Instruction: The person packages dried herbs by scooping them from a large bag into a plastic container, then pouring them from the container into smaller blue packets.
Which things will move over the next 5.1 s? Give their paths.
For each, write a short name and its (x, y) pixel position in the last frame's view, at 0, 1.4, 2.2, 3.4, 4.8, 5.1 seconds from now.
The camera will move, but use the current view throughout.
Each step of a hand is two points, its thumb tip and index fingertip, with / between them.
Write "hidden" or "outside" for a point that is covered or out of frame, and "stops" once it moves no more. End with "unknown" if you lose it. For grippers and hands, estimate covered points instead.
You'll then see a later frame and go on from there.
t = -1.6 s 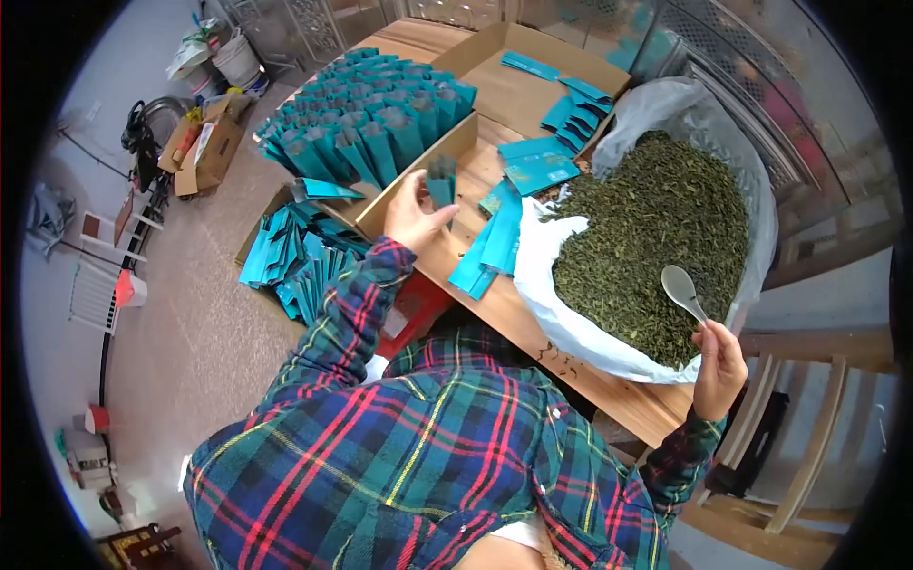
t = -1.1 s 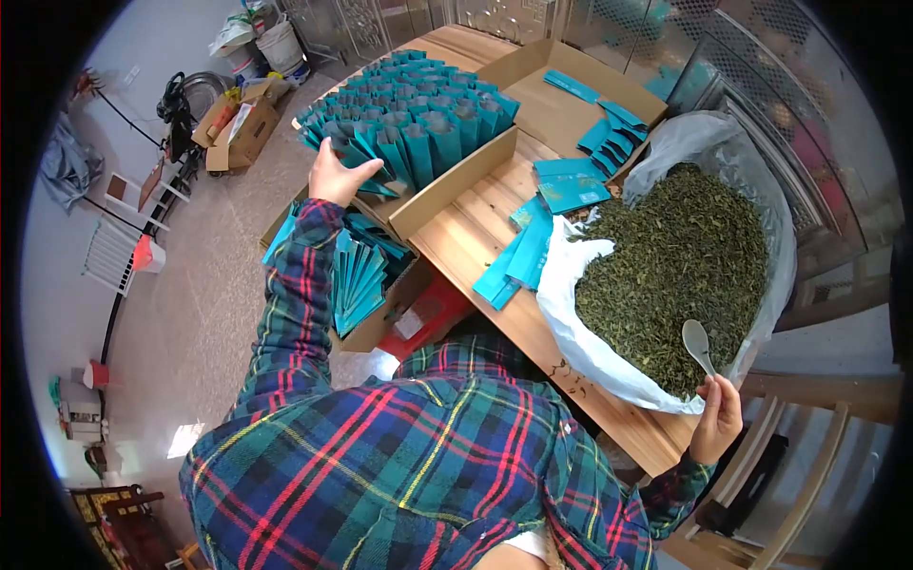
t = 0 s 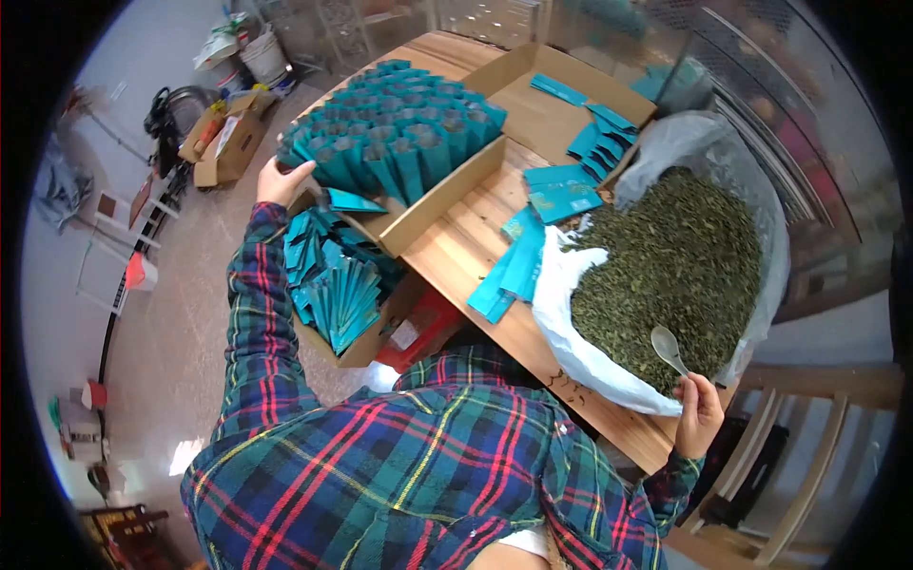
clear plastic spoon: (669, 352) (688, 350) (709, 382) (729, 299) (701, 283) (710, 268)
teal foil packet: (566, 202) hidden (687, 344) (655, 282) (657, 294) (662, 281)
left hand: (311, 163)/(301, 158) (688, 279)/(702, 272) (672, 359)/(710, 336) (653, 317)/(664, 265) (645, 325)/(666, 273) (653, 318)/(667, 258)
right hand: (690, 383)/(689, 373) (701, 382)/(701, 373) (711, 391)/(714, 384) (740, 315)/(741, 310) (720, 289)/(714, 288) (724, 283)/(722, 279)

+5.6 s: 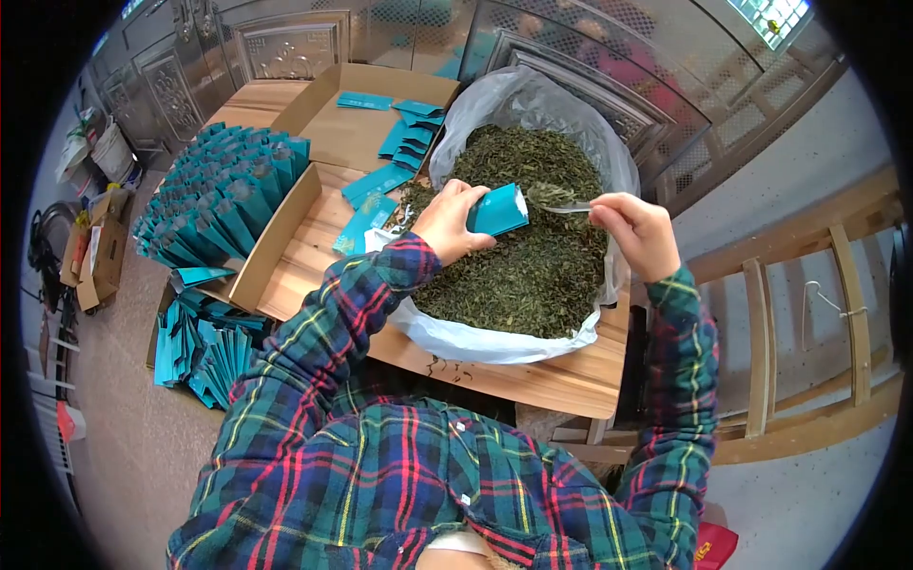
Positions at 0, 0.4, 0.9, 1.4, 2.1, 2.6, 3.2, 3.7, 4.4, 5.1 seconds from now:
clear plastic spoon: (566, 207) (552, 199) (566, 236) (546, 271) (534, 293) (534, 296) (557, 309) (546, 301) (546, 302) (535, 263)
teal foil packet: (494, 212) (517, 215) (385, 167) (300, 253) (154, 248) (159, 258) hidden hidden hidden hidden
teal foil packet: (377, 182) (377, 182) (377, 182) (377, 182) (377, 182) (377, 182) (377, 182) (389, 179) (369, 190) (447, 215)
left hand: (491, 245)/(485, 191) (514, 252)/(504, 199) (394, 201)/(381, 147) (311, 269)/(282, 241) (174, 249)/(152, 247) (180, 255)/(140, 255) (356, 203)/(362, 186) (368, 203)/(387, 183) (357, 201)/(366, 176) (443, 238)/(459, 192)
right hand: (601, 208)/(596, 200) (579, 214)/(579, 206) (595, 263)/(595, 251) (576, 308)/(573, 297) (564, 323)/(559, 313) (563, 327)/(560, 317) (584, 341)/(581, 331) (570, 333)/(569, 323) (570, 333)/(568, 323) (563, 281)/(556, 276)

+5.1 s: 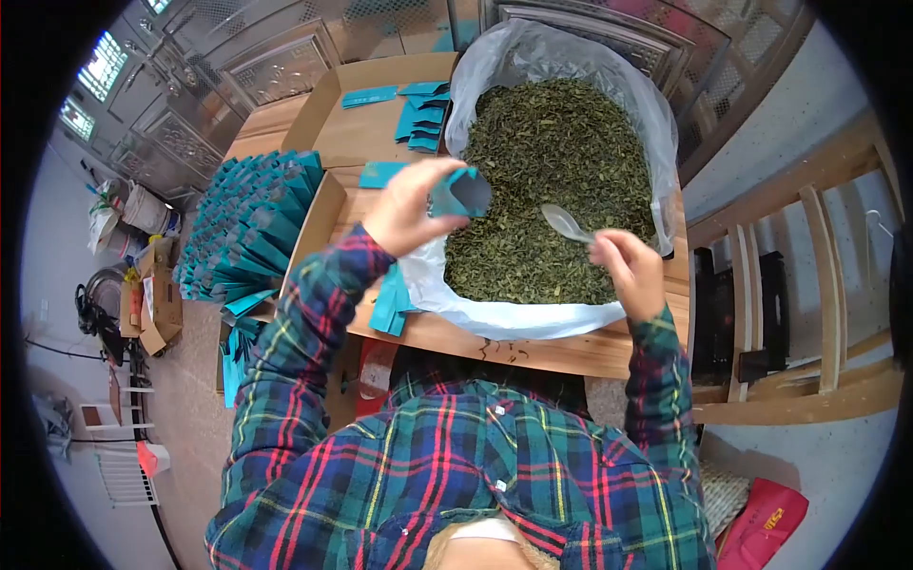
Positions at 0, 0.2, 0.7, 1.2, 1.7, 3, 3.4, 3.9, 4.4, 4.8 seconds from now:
clear plastic spoon: (569, 225) (527, 198) (577, 150) (587, 171) (559, 155) (588, 164) (585, 183) (592, 169) (619, 159) (611, 213)
teal foil packet: (458, 195) (492, 225) (497, 223) (523, 179) (533, 187) (538, 172) (545, 180) (557, 180) (533, 167) (337, 186)
left hand: (460, 219)/(463, 168) (495, 256)/(491, 203) (506, 250)/(493, 198) (521, 208)/(509, 163) (541, 211)/(530, 167) (531, 203)/(524, 153) (535, 203)/(549, 156) (547, 211)/(549, 159) (542, 201)/(532, 150) (356, 205)/(331, 166)
right hand: (603, 241)/(596, 236) (553, 190)/(549, 195) (598, 152)/(597, 153) (628, 170)/(621, 164) (594, 176)/(594, 166) (626, 155)/(622, 154) (584, 148)/(592, 145) (615, 170)/(627, 164) (663, 195)/(656, 180) (644, 247)/(640, 230)

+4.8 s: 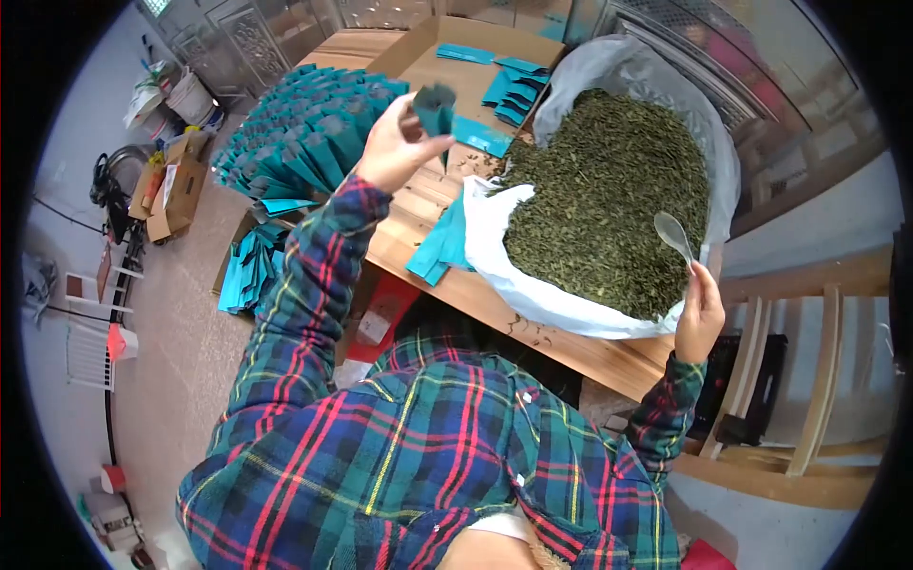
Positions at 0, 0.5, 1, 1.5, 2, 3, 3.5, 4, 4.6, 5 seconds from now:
clear plastic spoon: (675, 238) (657, 254) (651, 260) (639, 259) (632, 265) (635, 264) (637, 264) (650, 272) (660, 269) (664, 279)
teal foil packet: (435, 117) (408, 161) (248, 156) (241, 161) (270, 175) hidden hidden hidden hidden hidden
teal foil packet: (481, 137) (481, 137) (481, 137) (481, 137) (481, 137) (481, 137) (481, 137) (485, 139) (591, 136) (587, 243)
left hand: (452, 141)/(437, 96) (422, 179)/(399, 147) (262, 161)/(245, 148) (253, 164)/(235, 154) (296, 182)/(252, 160) (284, 197)/(257, 171) (285, 205)/(256, 166) (463, 148)/(478, 122) (586, 145)/(587, 102) (557, 207)/(563, 160)
right hand: (694, 278)/(694, 263) (677, 301)/(677, 285) (671, 302)/(669, 288) (660, 298)/(660, 284) (654, 304)/(652, 291) unknown

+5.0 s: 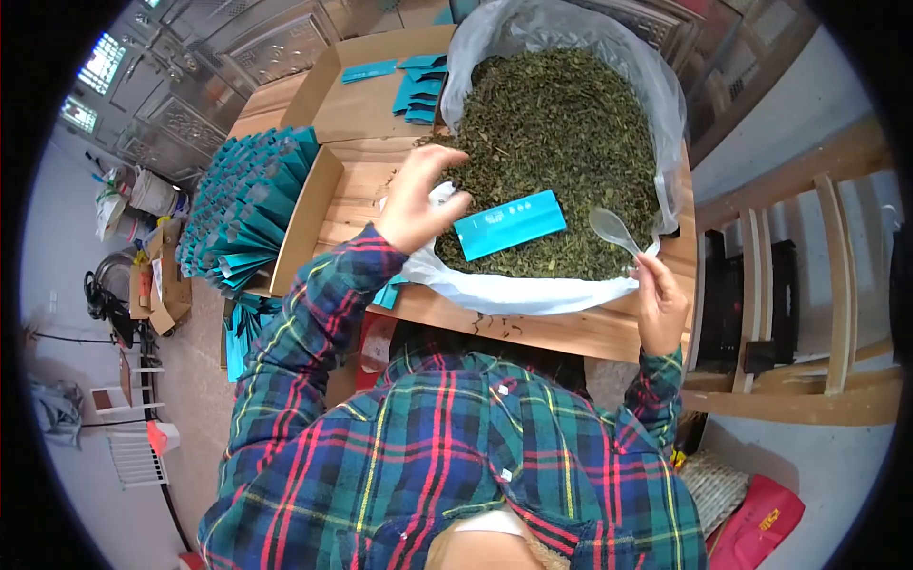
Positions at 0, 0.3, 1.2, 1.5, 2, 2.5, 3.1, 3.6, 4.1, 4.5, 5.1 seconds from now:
clear plastic spoon: (615, 231) (608, 226) (544, 228) (590, 188) (588, 131) (582, 113) (547, 127) (539, 112) (556, 153) (570, 115) (573, 114)
teal foil packet: (509, 224) (536, 213) (513, 219) (501, 208) (484, 188) (482, 146) (516, 145) (511, 146) (464, 160) (465, 152) (499, 127)
left hand: (465, 199)/(454, 149) (526, 239)/(530, 192) (519, 245)/(512, 197) (510, 239)/(499, 188) (500, 227)/(482, 170) (497, 185)/(478, 134) (523, 179)/(508, 129) (520, 179)/(499, 128) (482, 192)/(458, 145) (483, 185)/(460, 137) (500, 160)/(490, 112)
right hand: (643, 271)/(640, 255) (634, 264)/(634, 250) (578, 264)/(563, 248) (628, 217)/(620, 209) (609, 128)/(608, 131) (613, 122)/(612, 119) (582, 126)/(582, 120) (591, 141)/(586, 128) (583, 146)/(576, 150) (600, 118)/(597, 119) (620, 103)/(610, 106)

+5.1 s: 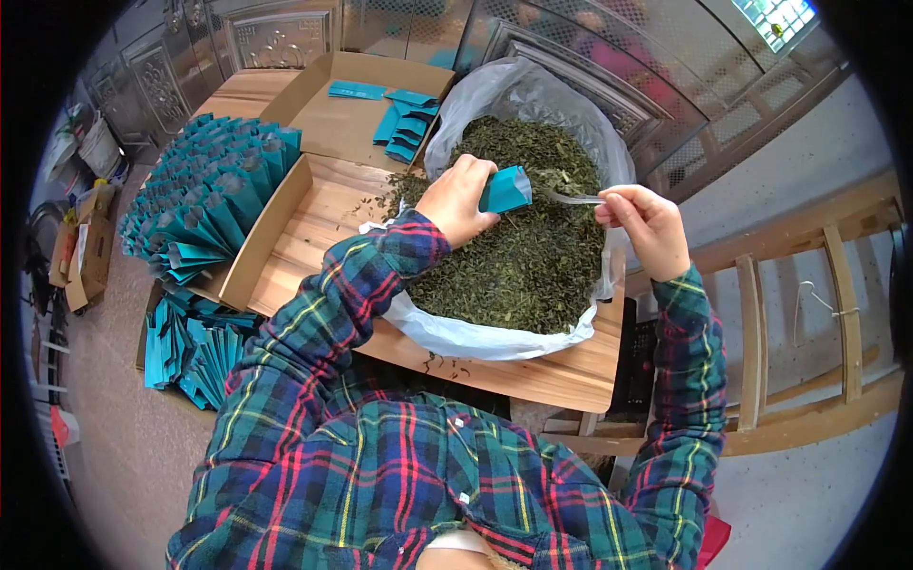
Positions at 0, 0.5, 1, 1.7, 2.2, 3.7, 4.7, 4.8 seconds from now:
clear plastic spoon: (573, 197) (562, 208) (575, 207) (583, 205) (580, 252) (559, 277) stops
teal foil packet: (502, 190) (533, 210) (529, 207) (497, 188) (294, 230) hidden hidden hidden
teal foil packet: hidden hidden hidden hidden (359, 279) (359, 279) (347, 218) (347, 190)
left hand: (491, 218)/(494, 173) (520, 230)/(535, 188) (523, 226)/(535, 183) (509, 210)/(499, 168) (307, 241)/(278, 213) (331, 310)/(331, 280) (325, 234)/(347, 199) (334, 220)/(347, 176)
right hand: (614, 197)/(604, 197) (572, 188)/(578, 197) (617, 172)/(607, 190) (635, 222)/(617, 219) (613, 283)/(603, 272) (592, 305)/(584, 293) stops

